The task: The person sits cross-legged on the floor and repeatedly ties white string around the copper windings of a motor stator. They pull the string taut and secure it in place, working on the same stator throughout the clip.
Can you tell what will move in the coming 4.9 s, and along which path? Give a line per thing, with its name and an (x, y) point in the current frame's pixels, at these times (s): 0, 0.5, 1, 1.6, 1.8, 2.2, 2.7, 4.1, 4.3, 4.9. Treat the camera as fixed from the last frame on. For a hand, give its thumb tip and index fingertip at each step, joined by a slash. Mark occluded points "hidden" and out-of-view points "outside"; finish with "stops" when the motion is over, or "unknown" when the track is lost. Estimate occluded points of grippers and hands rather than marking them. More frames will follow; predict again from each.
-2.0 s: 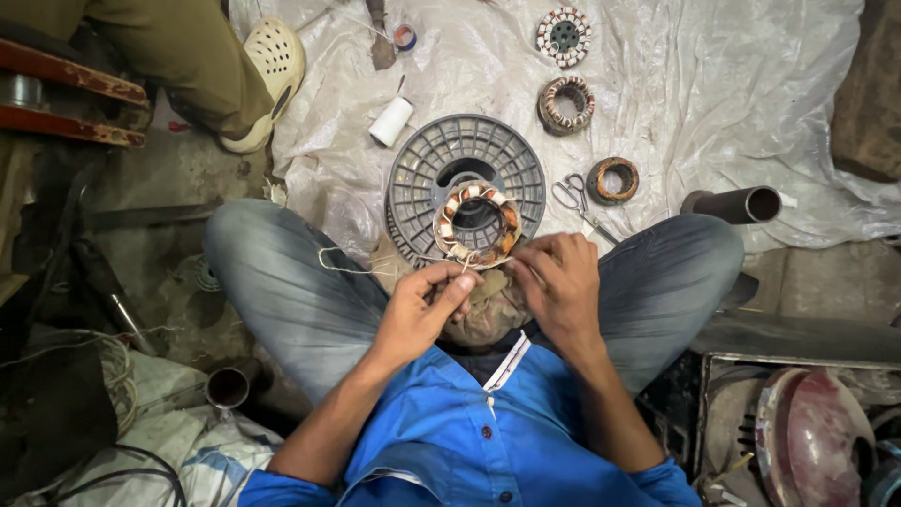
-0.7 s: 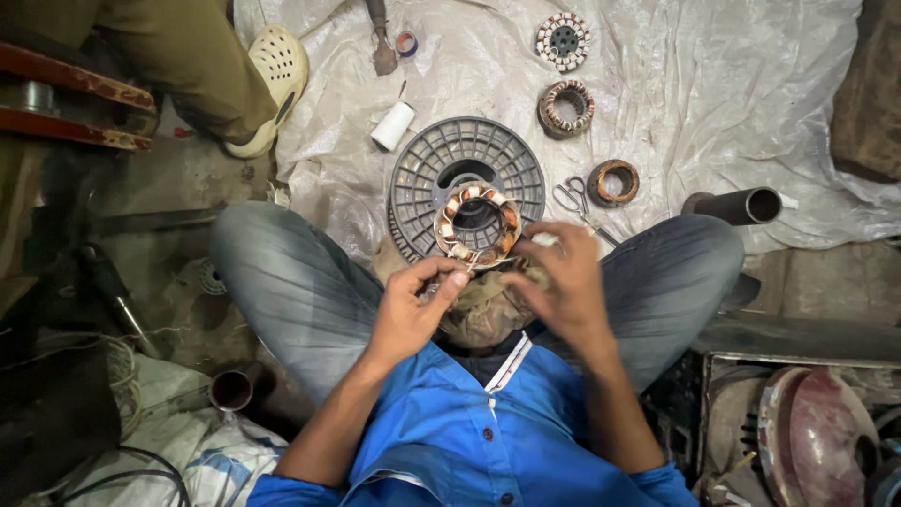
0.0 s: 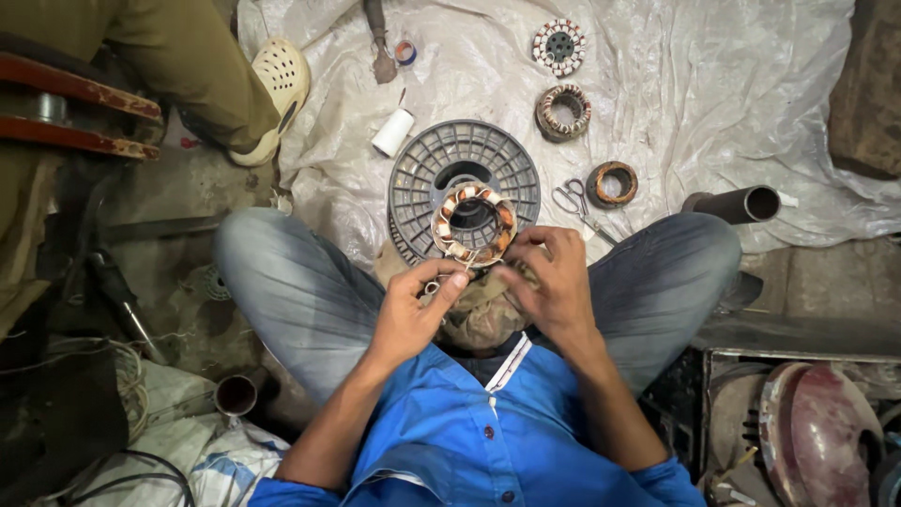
white string: (465, 268) (460, 269) (453, 264) (385, 291) (462, 258) (463, 253) (490, 255) (464, 263) (463, 276) (473, 262)
left hand: (460, 279)/(465, 273) (460, 282)/(462, 272) (393, 323)/(413, 313) (224, 378)/(238, 386) (339, 273)/(336, 267) (454, 256)/(434, 234) (450, 256)/(446, 242) (436, 300)/(433, 287) (443, 319)/(445, 309) (434, 324)/(432, 312)
right hand: (510, 275)/(522, 255) (610, 240)/(621, 223) (554, 247)/(564, 248) (619, 236)/(636, 219) (509, 278)/(521, 254) (515, 278)/(522, 271) (647, 242)/(656, 244) (645, 226)/(657, 214) (509, 272)/(521, 253) (562, 247)/(572, 244)

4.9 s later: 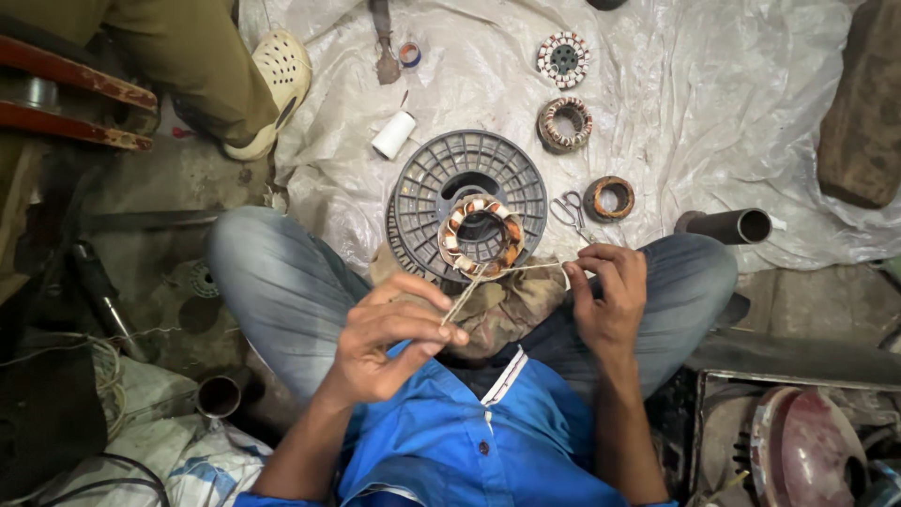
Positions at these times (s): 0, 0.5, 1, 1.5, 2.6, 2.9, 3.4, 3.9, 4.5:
white string: (480, 277) (470, 274) (477, 224) (481, 248) (475, 224) (477, 233) (477, 234) (616, 275) (590, 291)
left hand: (441, 343)/(441, 331) (452, 303)/(458, 295) (450, 190)/(444, 151) (467, 286)/(469, 258) (478, 289)/(477, 261) stops
right hand: (566, 265)/(578, 263) (520, 291)/(526, 270) (490, 289)/(495, 282) (488, 303)/(493, 292) (498, 257)/(508, 241) (491, 295)/(508, 281) (493, 290)/(508, 280) (754, 269)/(778, 274) (485, 329)/(490, 319)

